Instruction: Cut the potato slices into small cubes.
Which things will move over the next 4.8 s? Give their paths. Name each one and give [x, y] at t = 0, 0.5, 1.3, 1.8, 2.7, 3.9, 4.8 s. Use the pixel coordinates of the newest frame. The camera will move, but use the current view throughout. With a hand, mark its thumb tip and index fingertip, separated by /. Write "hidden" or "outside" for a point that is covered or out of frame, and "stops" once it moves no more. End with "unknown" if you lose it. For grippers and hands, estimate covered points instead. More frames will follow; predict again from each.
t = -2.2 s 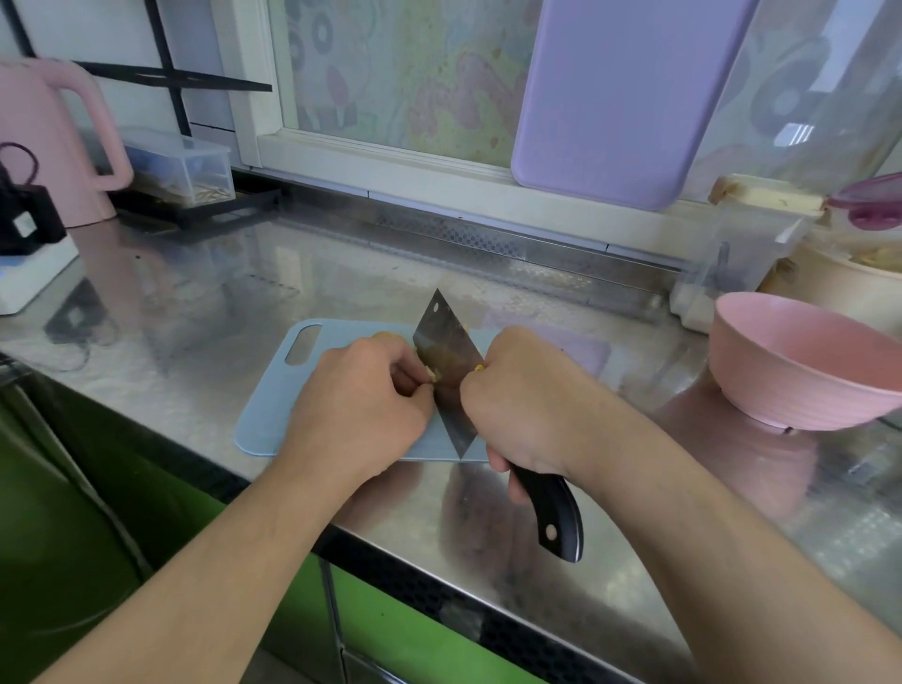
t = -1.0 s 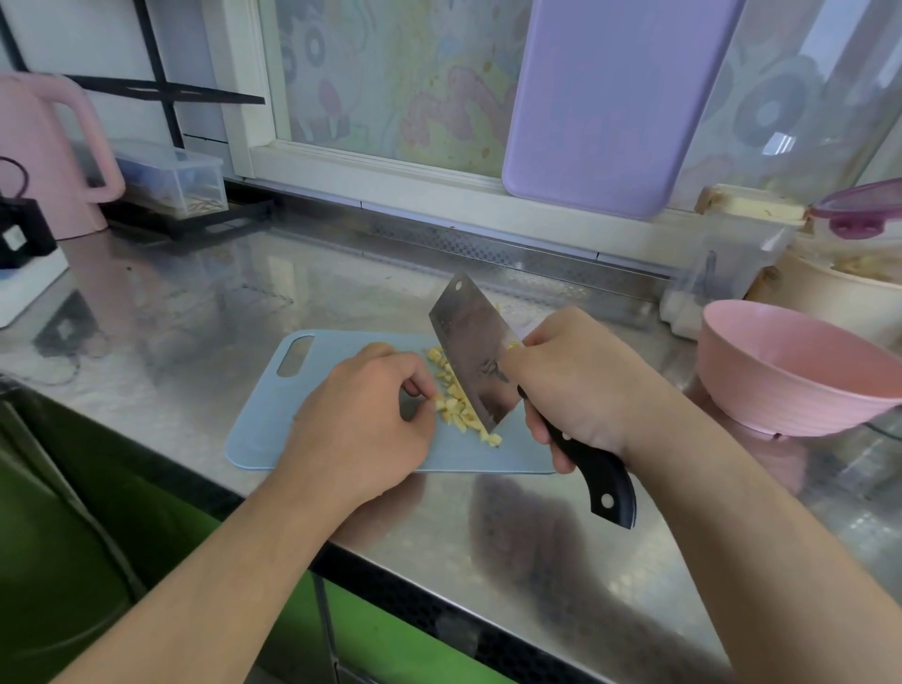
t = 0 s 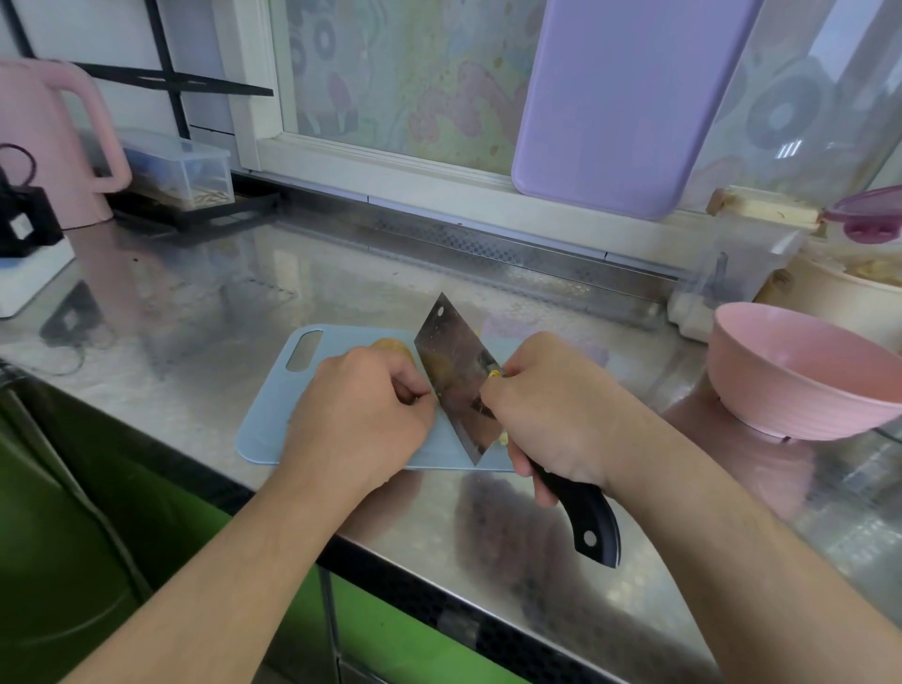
cleaver with black handle: [472, 389] [465, 382] [535, 337] [532, 335] [514, 366] [495, 367] [504, 373]
left hand: [423, 392]/[426, 398] [423, 388]/[430, 400] [490, 422]/[492, 404] [473, 404]/[477, 413] [481, 318]/[507, 330] [451, 307]/[469, 340] [449, 323]/[470, 355]
right hand: [517, 405]/[515, 427] [491, 388]/[495, 419] [566, 349]/[579, 375] [563, 345]/[577, 370] [527, 382]/[535, 384] [536, 387]/[558, 382] [537, 390]/[557, 386]

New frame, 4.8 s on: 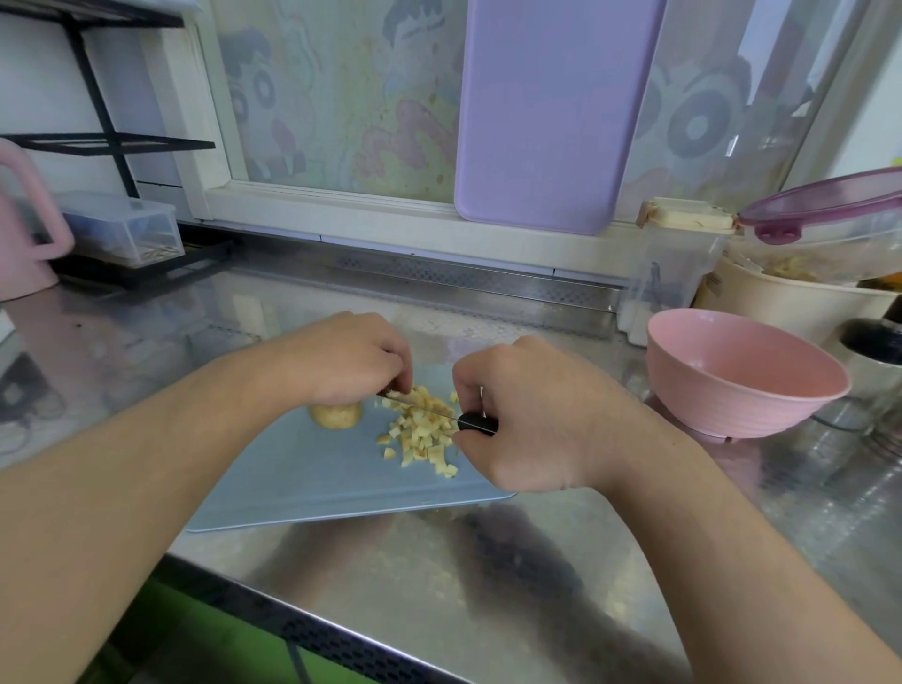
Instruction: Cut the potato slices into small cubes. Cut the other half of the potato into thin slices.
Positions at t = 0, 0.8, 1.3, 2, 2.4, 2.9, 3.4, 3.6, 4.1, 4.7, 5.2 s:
cleaver with black handle: [434, 412] [446, 414] [446, 413] [464, 369] [427, 395] [422, 410] [427, 414] [432, 395] [435, 408] [437, 362] [427, 361]
potato half: [335, 412] [335, 412] [335, 412] [335, 412] [299, 394] [295, 406] [285, 403] [286, 405] [296, 437] [308, 446] [329, 445]
pile of diced potato: [423, 427] [423, 427] [423, 427] [423, 427] [392, 446] [437, 469] [421, 451] [414, 444] [414, 433] [415, 418] [415, 418]
left hand: [387, 363]/[411, 392] [444, 375]/[468, 408] [443, 380]/[464, 401] [374, 316]/[374, 326] [333, 399]/[322, 368] [329, 413]/[322, 384] [314, 403]/[319, 388] [314, 405]/[321, 390] [290, 386]/[306, 395] [327, 408]/[342, 403] [343, 420]/[357, 409]
right hand: [468, 425]/[486, 419] [464, 427]/[473, 422] [457, 421]/[470, 420] [502, 374]/[508, 385] [459, 406]/[469, 421] [460, 412]/[469, 429] [476, 420]/[482, 432] [476, 398]/[495, 416] [480, 402]/[501, 417] [477, 371]/[487, 394] [465, 391]/[474, 411]

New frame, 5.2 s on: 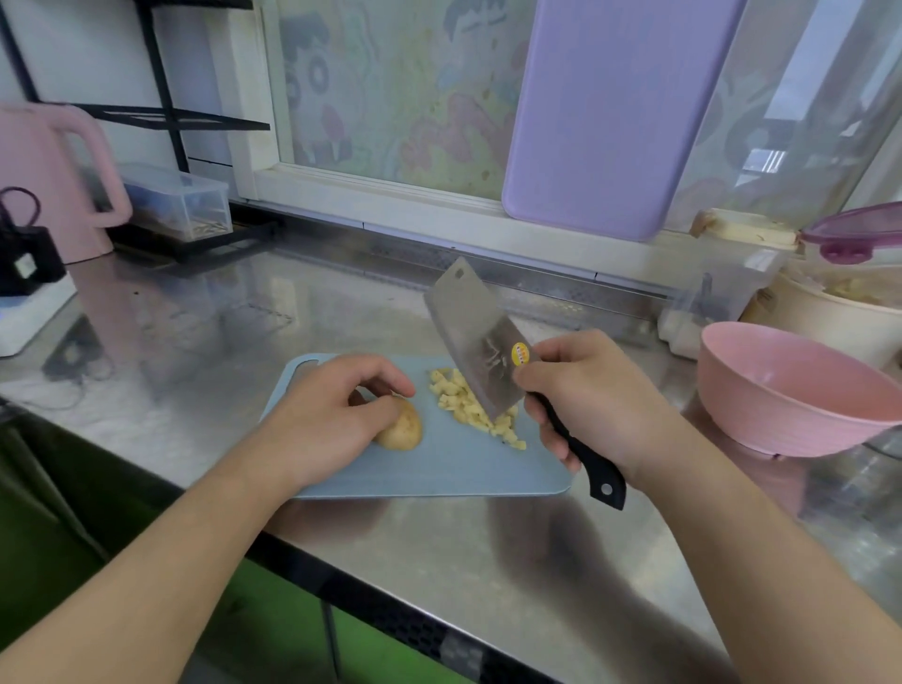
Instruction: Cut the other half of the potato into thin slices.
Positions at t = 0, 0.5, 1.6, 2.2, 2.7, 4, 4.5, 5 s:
cleaver with black handle: [489, 353] [529, 340] [527, 339] [516, 340] [493, 364] [515, 351] [483, 379] [474, 389]
potato half: [399, 426] hidden hidden hidden [420, 421] hidden [404, 428] [394, 422]
left hand: [399, 404]/[413, 394] [484, 430]/[501, 418] [461, 425]/[468, 429] [443, 405]/[451, 417] [440, 417]/[437, 425] [445, 402]/[447, 412] [390, 381]/[406, 384] [388, 394]/[392, 394]
right hand: [523, 385]/[534, 406] [564, 376]/[559, 386] [563, 372]/[566, 390] [552, 376]/[563, 395] [531, 389]/[539, 413] [542, 365]/[557, 399] [517, 404]/[526, 429] [504, 400]/[513, 438]

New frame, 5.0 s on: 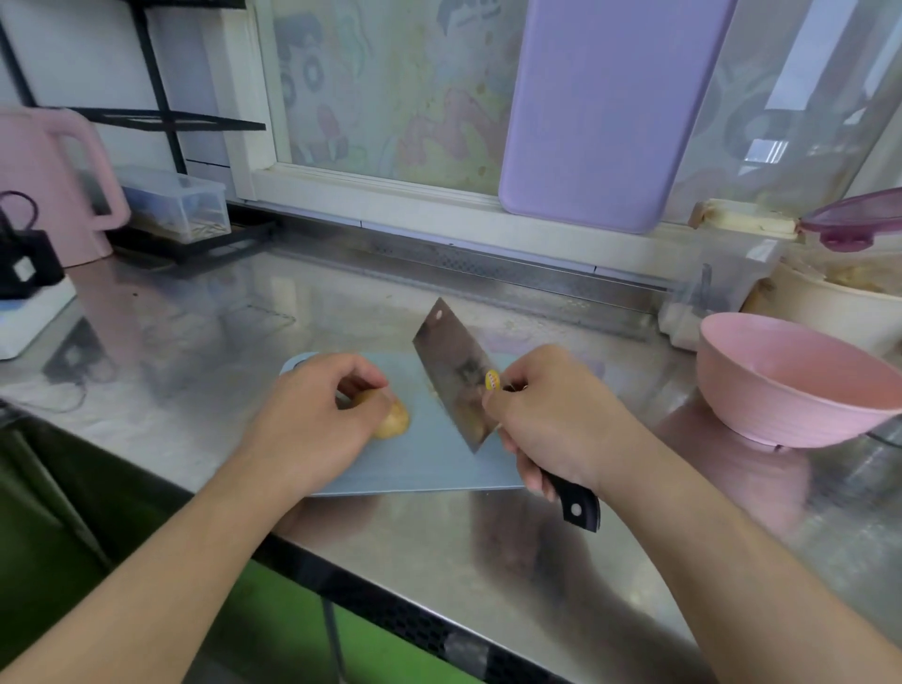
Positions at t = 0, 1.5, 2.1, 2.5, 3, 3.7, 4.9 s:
cleaver with black handle: [469, 384] [447, 388] [467, 356] [451, 346] [449, 356] [444, 359] [402, 345]
potato half: [389, 417] [401, 390] [410, 395] [410, 396] [412, 395] [412, 397] [396, 391]
left hand: [384, 391]/[389, 390] [400, 377]/[402, 366] [415, 393]/[401, 380] [414, 394]/[402, 378] [419, 396]/[407, 381] [415, 396]/[400, 382] [410, 407]/[398, 388]
right hand: [500, 394]/[510, 432] [476, 405]/[486, 435] [493, 366]/[502, 396] [492, 343]/[492, 368] [490, 361]/[496, 393] [491, 366]/[492, 396] [419, 376]/[424, 399]

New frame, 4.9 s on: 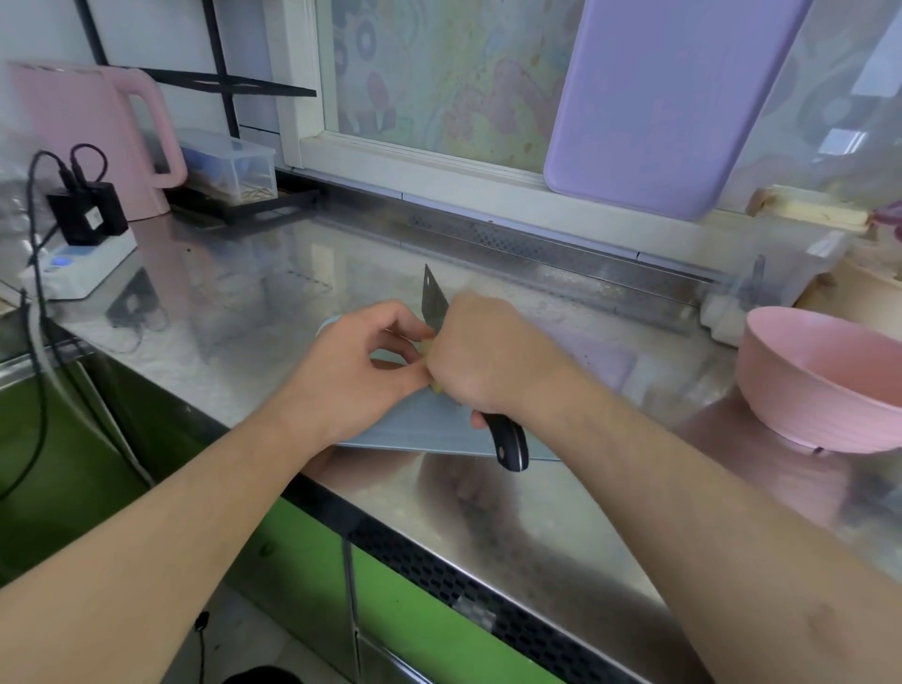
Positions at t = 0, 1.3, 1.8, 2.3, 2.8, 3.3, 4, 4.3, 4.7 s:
cleaver with black handle: [437, 310] [464, 320] [455, 332] [429, 311] [477, 306] [462, 318] [458, 324] [464, 330] [450, 328]
right hand: [451, 342]/[454, 364] [510, 337]/[507, 370] [500, 335]/[505, 366] [455, 346]/[456, 364] [523, 313]/[520, 345] [501, 334]/[508, 355] [504, 343]/[507, 366] [505, 339]/[516, 364] [494, 345]/[504, 364]

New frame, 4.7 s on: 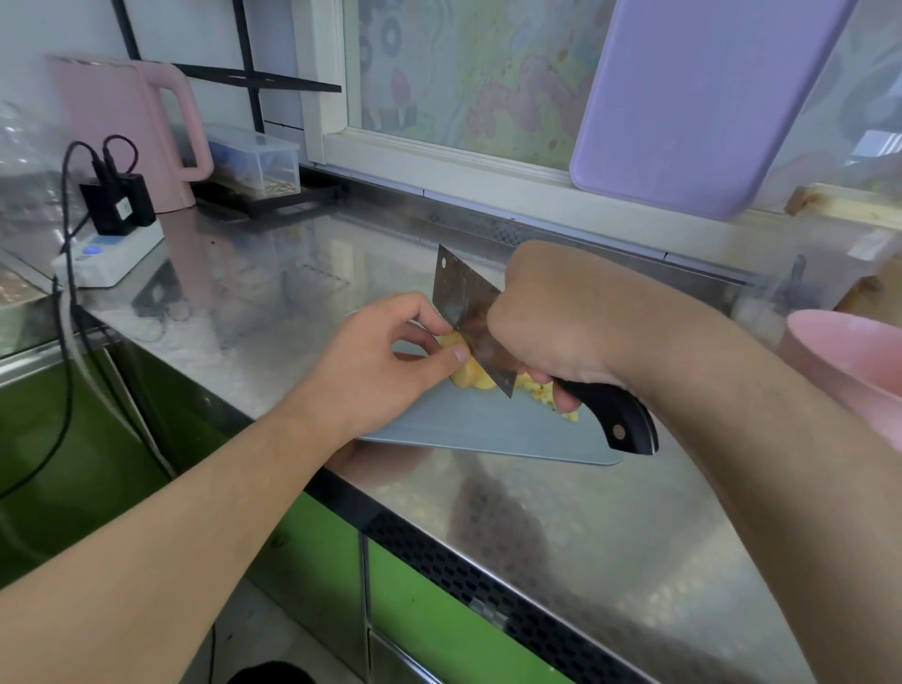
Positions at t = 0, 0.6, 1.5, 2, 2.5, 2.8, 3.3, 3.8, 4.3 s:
cleaver with black handle: [479, 322] [467, 320] [522, 292] [522, 319] [529, 318] [529, 318] [533, 314] [515, 321] [518, 322]
potato half: [459, 360] [459, 359] [477, 359] [474, 357] [481, 358] [468, 346] [473, 351] [442, 343] [424, 356]
left hand: [462, 351]/[444, 346] [465, 353]/[444, 348] [474, 354]/[457, 333] [484, 386]/[484, 328] [509, 390]/[493, 345] [496, 375]/[486, 326] [503, 382]/[489, 337] [480, 374]/[463, 339] [456, 376]/[430, 347]
right hand: [523, 341]/[536, 359] [514, 342]/[512, 354] [570, 300]/[574, 324] [564, 333]/[563, 357] [571, 342]/[567, 358] [571, 341]/[568, 354] [573, 339]/[570, 355] [554, 339]/[562, 352] [559, 339]/[561, 357]

